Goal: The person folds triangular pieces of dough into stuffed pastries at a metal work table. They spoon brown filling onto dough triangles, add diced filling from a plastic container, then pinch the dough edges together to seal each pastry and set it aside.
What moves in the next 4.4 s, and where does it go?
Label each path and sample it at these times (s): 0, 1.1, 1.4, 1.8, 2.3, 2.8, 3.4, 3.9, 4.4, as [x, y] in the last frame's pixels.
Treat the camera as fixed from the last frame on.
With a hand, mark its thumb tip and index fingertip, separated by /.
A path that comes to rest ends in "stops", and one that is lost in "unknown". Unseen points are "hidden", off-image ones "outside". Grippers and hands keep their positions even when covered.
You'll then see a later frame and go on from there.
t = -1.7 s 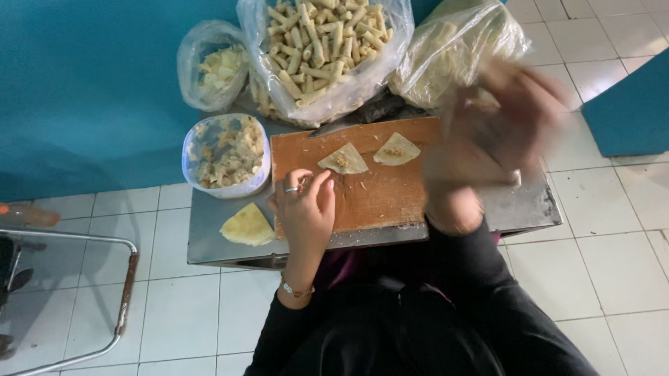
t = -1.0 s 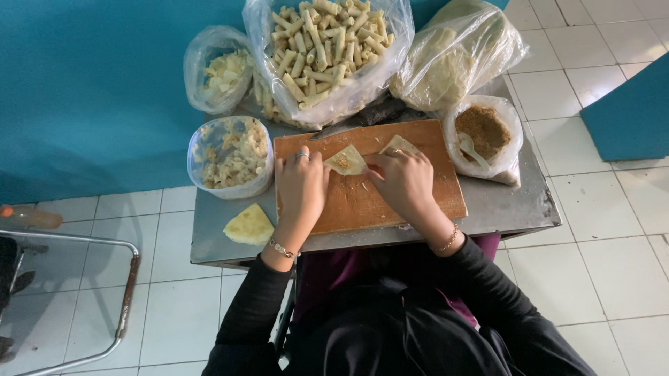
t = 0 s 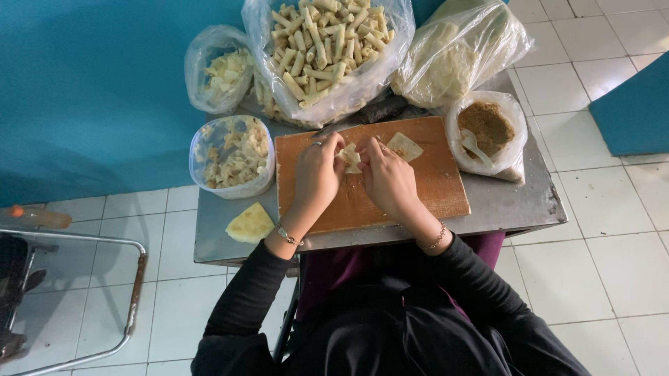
dough triangle with brown filling: [350, 159] [350, 158] [348, 159] [349, 156] [347, 157] [348, 157] [348, 150] [346, 149] [348, 145]
left hand: [338, 158]/[340, 145] [343, 164]/[345, 157] [342, 178]/[349, 160] [345, 171]/[345, 159] [343, 158]/[346, 151] [343, 158]/[342, 155] [338, 158]/[339, 155] [341, 152]/[340, 151] [344, 143]/[337, 140]
right hand: [361, 163]/[361, 149] [363, 164]/[356, 135] [355, 176]/[352, 138] [357, 161]/[350, 141] [359, 161]/[351, 158] [352, 167]/[351, 153] [356, 159]/[352, 158] [356, 156]/[354, 156] [364, 155]/[356, 147]

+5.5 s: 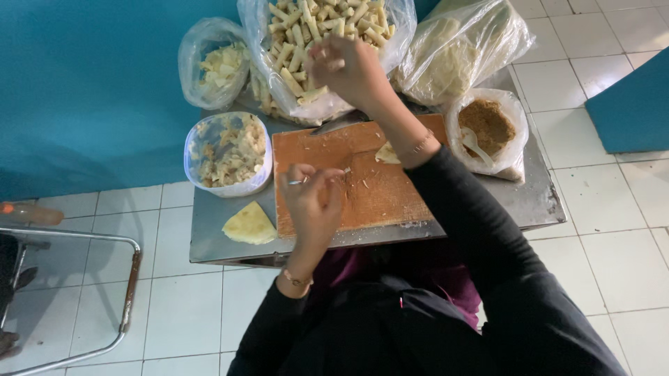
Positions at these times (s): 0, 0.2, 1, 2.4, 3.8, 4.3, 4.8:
dough triangle with brown filling: [387, 155] [387, 155] [397, 148] [397, 149] [399, 144] stops
left hand: [334, 180]/[340, 172] [359, 178]/[360, 169] [377, 155]/[373, 150] [392, 165]/[400, 145] [392, 149]/[385, 146] [389, 147]/[395, 129] [388, 145]/[392, 127]
right hand: [308, 68]/[308, 53] [295, 51]/[299, 2] [413, 154]/[420, 149] [405, 158]/[407, 121] [409, 148]/[406, 128] [405, 150]/[404, 121] [405, 156]/[402, 147]

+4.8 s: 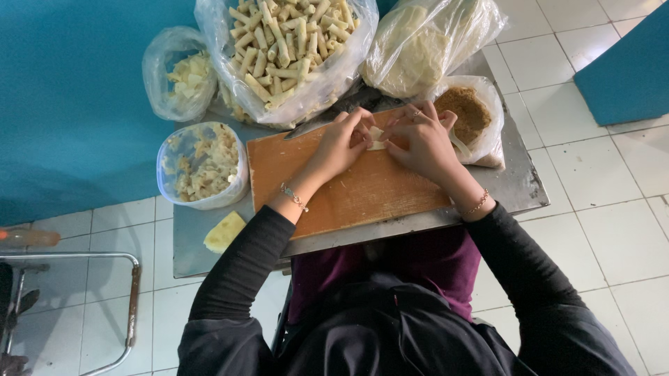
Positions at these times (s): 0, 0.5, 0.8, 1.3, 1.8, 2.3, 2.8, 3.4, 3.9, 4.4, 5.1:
dough triangle with brown filling: [376, 139] [377, 139] [375, 138] [380, 140] [375, 137] [377, 137] [374, 133] [374, 129] [368, 123] hidden hidden
small dough scrap: hidden hidden hidden hidden hidden hidden hidden hidden hidden [378, 156] [346, 212]
left hand: [371, 140]/[373, 122] [372, 146]/[367, 144] [371, 151]/[366, 143] [374, 146]/[372, 135] [366, 137]/[365, 130] [372, 141]/[367, 140] [364, 137]/[359, 139] [365, 132]/[360, 126] [322, 169]/[329, 148] [216, 217]/[206, 208] [236, 234]/[221, 225]
right hand: [389, 149]/[385, 141] [383, 149]/[387, 143] [388, 146]/[388, 138] [384, 152]/[384, 135] [380, 144]/[380, 137] [384, 144]/[384, 129] [382, 142]/[380, 135] [390, 137]/[379, 129] [376, 129]/[372, 120] [367, 133]/[362, 126] [352, 203]/[343, 201]

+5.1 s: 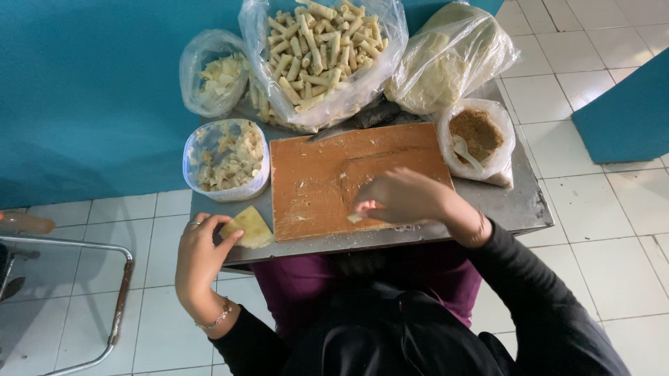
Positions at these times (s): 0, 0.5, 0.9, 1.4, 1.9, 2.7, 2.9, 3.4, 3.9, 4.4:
thin dough triangle: hidden hidden hidden hidden hidden hidden hidden [401, 213] [421, 186] [428, 191]
thin dough triangle: hidden [242, 221] [250, 218] [354, 207] [365, 213] [367, 228] [369, 228] [366, 227] [352, 208] [370, 216]
left hand: [241, 232]/[228, 221] [239, 229]/[229, 221] [254, 217]/[250, 211] [343, 218]/[338, 195] [368, 230]/[360, 202] [366, 225]/[351, 193] [373, 228]/[359, 196] [355, 231]/[343, 213] [349, 221]/[336, 205] [367, 232]/[358, 210]
right hand: [361, 210]/[352, 208] [345, 169]/[340, 118] [355, 234]/[345, 212] [359, 233]/[370, 211] [375, 232]/[379, 219] [380, 216]/[372, 218] [374, 223]/[371, 220] [418, 199]/[415, 202] [421, 197]/[427, 191] [380, 236]/[388, 223]

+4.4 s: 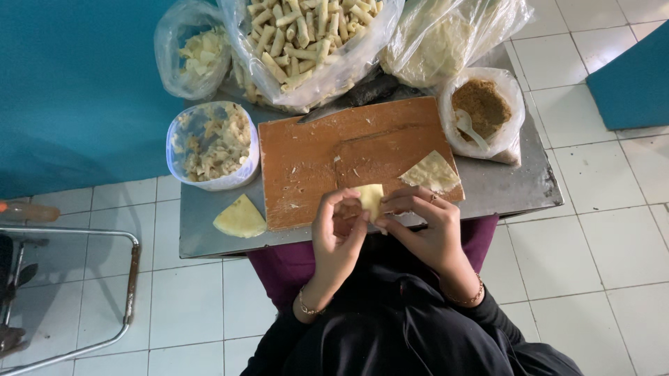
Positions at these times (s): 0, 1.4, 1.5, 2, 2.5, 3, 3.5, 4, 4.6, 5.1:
thin dough triangle: hidden hidden hidden hidden hidden [383, 202] [450, 143] [367, 182] stops
thin dough triangle: [369, 200] [372, 195] [372, 196] [371, 214] [357, 211] [353, 210] [318, 191] [328, 190] [363, 197] [364, 198]
left hand: [367, 215]/[357, 194] [378, 218]/[368, 199] [378, 218]/[367, 199] [376, 213]/[364, 190] [364, 212]/[355, 191] [345, 202]/[336, 189] [304, 198]/[294, 190] [323, 199]/[319, 192] [365, 214]/[354, 196] [366, 214]/[351, 196]
right hand: [380, 220]/[388, 206] [388, 212]/[390, 204] [390, 213]/[391, 205] [387, 215]/[387, 207] [382, 208]/[373, 199] [399, 193]/[397, 189] [439, 155]/[441, 155] [366, 210]/[368, 192] [377, 216]/[378, 206] [379, 218]/[381, 209]

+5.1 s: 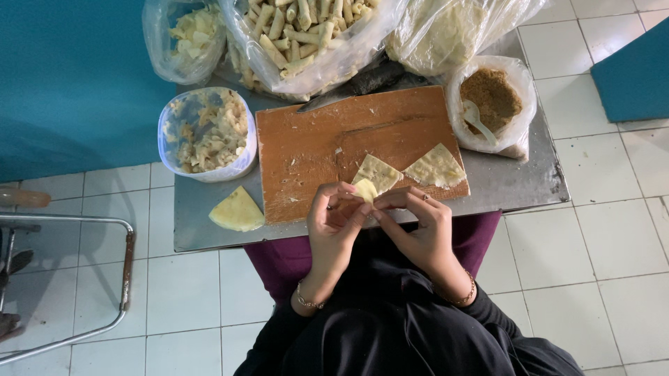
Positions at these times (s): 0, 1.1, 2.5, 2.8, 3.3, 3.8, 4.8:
stack of dough triangles: [236, 211] [236, 211] [236, 211] [236, 211] [240, 210] [241, 211] [338, 218]
thin dough triangle: hidden [388, 198] [489, 124] [390, 128] [398, 132] stops
thin dough triangle: [365, 191] [364, 204] [316, 176] [313, 179] stops
left hand: [367, 208]/[352, 189] [364, 215]/[350, 185] [299, 187]/[301, 182] [299, 189]/[298, 179] [235, 213]/[212, 203] [232, 210]/[219, 207] [333, 195]/[324, 188]
right hand: [380, 212]/[382, 203] [404, 192]/[402, 191] [503, 126]/[501, 129] [387, 143]/[390, 139] [433, 146]/[427, 132] [409, 182]/[401, 179] [360, 236]/[367, 214]

